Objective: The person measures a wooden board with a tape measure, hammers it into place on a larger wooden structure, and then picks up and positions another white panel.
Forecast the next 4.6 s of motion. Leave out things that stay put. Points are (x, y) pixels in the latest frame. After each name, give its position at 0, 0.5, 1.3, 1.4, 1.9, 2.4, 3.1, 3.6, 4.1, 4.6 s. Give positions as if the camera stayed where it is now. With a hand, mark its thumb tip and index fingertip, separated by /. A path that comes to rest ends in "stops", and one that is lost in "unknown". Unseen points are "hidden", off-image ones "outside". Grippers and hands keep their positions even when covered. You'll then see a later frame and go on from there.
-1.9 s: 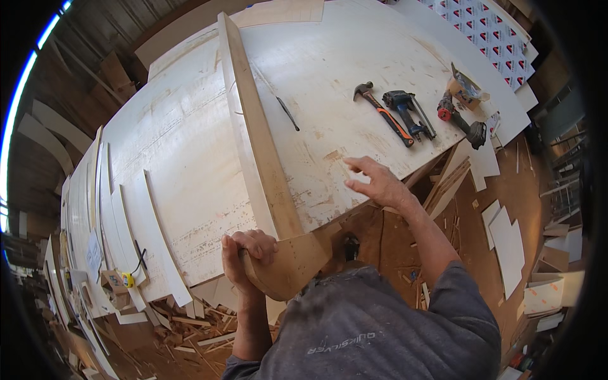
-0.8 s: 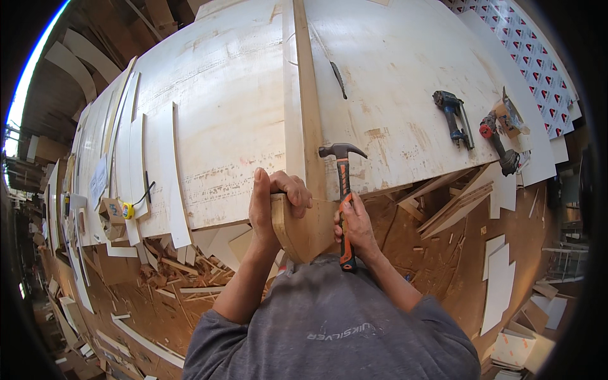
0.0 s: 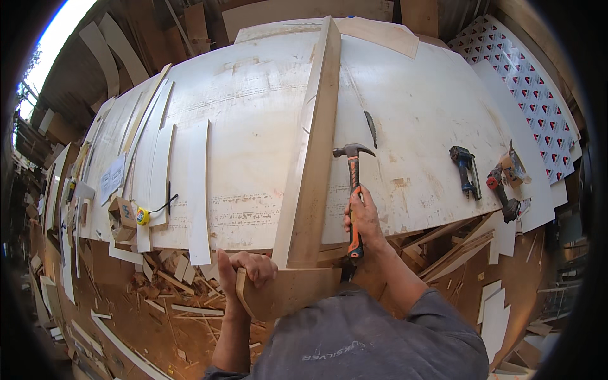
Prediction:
claw hammer with orange and black handle: (354, 190) (344, 113) (309, 131) (294, 137) (295, 174) (320, 190) (256, 180) (247, 183) (271, 193) (336, 220)
long wooden saw fence with crosspiece: (315, 147) (321, 128) (259, 162) (239, 171) (220, 171) (225, 190) (213, 162) (204, 175) (207, 160) (207, 160)
left hand: (213, 249)/(251, 279) (221, 285)/(264, 311) (234, 298)/(263, 320) (242, 297)/(261, 314) (304, 257)/(296, 264) (210, 289)/(199, 295) (187, 269)/(200, 274) (183, 269)/(196, 278) (161, 274)/(155, 282) (157, 219)/(141, 208)
right hand: (355, 195)/(352, 187) (343, 108)/(341, 110) (309, 120)/(309, 126) (292, 126)/(293, 132) (291, 172)/(288, 167) (319, 187)/(315, 181) (251, 178)/(253, 175) (241, 180)/(243, 176) (285, 207)/(281, 187) (353, 240)/(353, 220)

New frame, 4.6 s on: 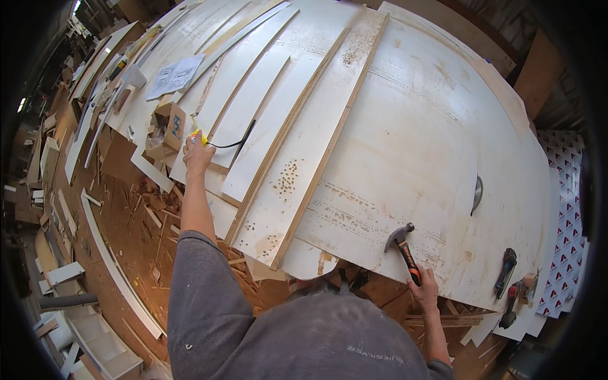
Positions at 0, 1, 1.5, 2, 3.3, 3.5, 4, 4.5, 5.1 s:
claw hammer with orange and black handle: (408, 256) (264, 157) stops
yellow tape measure: (199, 139) (243, 180) (419, 234) (496, 246) hidden hidden (486, 226) stops
long wooden saw fence with crosspiece: (313, 133) (313, 133) (313, 133) (313, 133) (328, 102) (334, 106) (352, 111) (358, 117) (359, 117)
left hand: (212, 150)/(198, 129) (222, 183)/(250, 168) (394, 207)/(395, 203) (326, 150)/(331, 150) (296, 183)/(283, 181) (304, 188)/(293, 188) (321, 193)/(313, 196) (331, 200)/(320, 200) (337, 196)/(324, 195)
right hand: (409, 281)/(419, 264) (281, 194)/(285, 161) (405, 247)/(411, 209) (483, 249)/(485, 231) unknown

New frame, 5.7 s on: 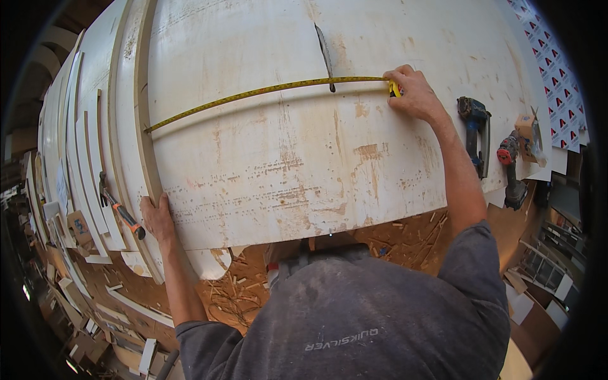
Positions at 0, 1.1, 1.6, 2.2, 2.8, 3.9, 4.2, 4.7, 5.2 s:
yellow tape measure: (394, 88) (393, 88) (393, 89) (393, 88) (391, 88) (419, 89) (416, 86) (411, 81) (411, 81)
left hand: (163, 194)/(154, 201) (162, 193)/(152, 201) (163, 192)/(152, 199) (163, 193)/(152, 199) (162, 194)/(151, 200) (228, 101)/(227, 98) (226, 101)/(225, 99) (198, 141)/(184, 123) (145, 237)/(132, 233)
right hand: (396, 98)/(388, 76) (396, 99)/(387, 76) (396, 98)/(386, 76) (393, 99)/(388, 76) (393, 98)/(385, 76) (415, 97)/(407, 71) (403, 88)/(405, 75) (397, 83)/(405, 76) (398, 83)/(405, 76)

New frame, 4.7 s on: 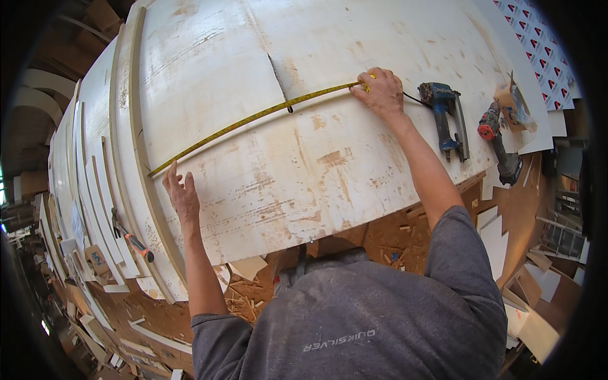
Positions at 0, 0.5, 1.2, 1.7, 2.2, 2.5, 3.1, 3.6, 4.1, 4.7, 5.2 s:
left hand: (189, 174)/(175, 161) (155, 262)/(143, 259) (170, 238)/(160, 239) stops

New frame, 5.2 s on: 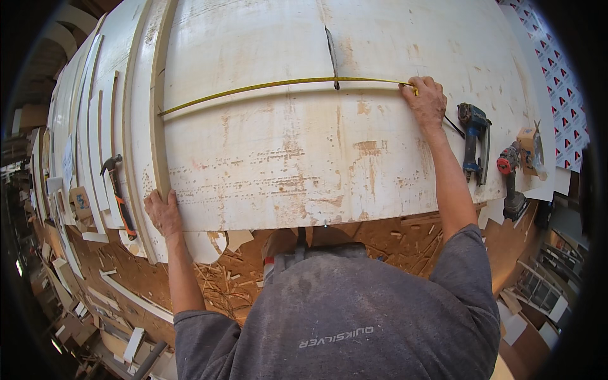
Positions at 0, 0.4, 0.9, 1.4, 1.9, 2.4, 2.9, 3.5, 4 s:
yellow tape measure: (415, 89) (415, 90) (415, 91) (415, 90) (410, 86) (418, 85) (421, 80) (454, 177) (437, 153)
long wooden saw fence with crosspiece: (145, 102) (146, 101) (147, 101) (147, 101) (142, 109) (154, 129) (149, 130) (147, 131) (152, 124)
left hand: (172, 191)/(158, 191) (171, 191)/(161, 195) (171, 192)/(160, 194) (171, 191)/(161, 195) (170, 193)/(155, 191) (157, 257)/(166, 251) (160, 241)/(171, 244) (154, 255)/(160, 236) (157, 255)/(166, 245)
right hand: (404, 87)/(411, 82) (405, 88)/(411, 82) (405, 88)/(412, 82) (404, 88)/(411, 82) (401, 85)/(408, 79) (405, 82)/(412, 78) (410, 79)/(417, 74) (438, 173)/(444, 172) (423, 154)/(434, 146)

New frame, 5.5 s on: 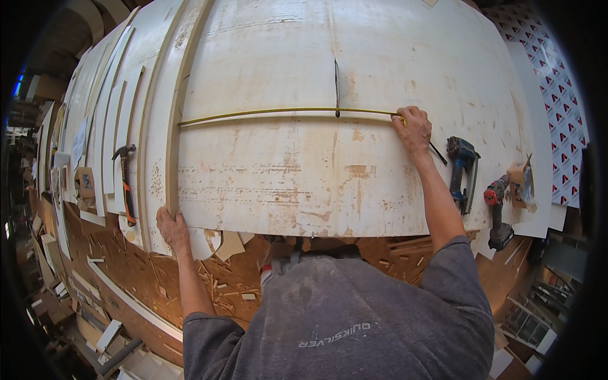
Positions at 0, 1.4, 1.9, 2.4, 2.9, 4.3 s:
yellow tape measure: (403, 119) (402, 117) (402, 118) (401, 118) (401, 119) (400, 168)
left hand: (178, 212)/(165, 206) (178, 212)/(165, 205) (178, 212)/(166, 207) (178, 212)/(166, 207) (179, 212)/(168, 209) (142, 200)/(131, 196)
right hand: (395, 118)/(399, 112) (395, 117)/(399, 112) (394, 117)/(398, 112) (393, 117)/(398, 112) (394, 118)/(398, 111) (386, 170)/(399, 146)

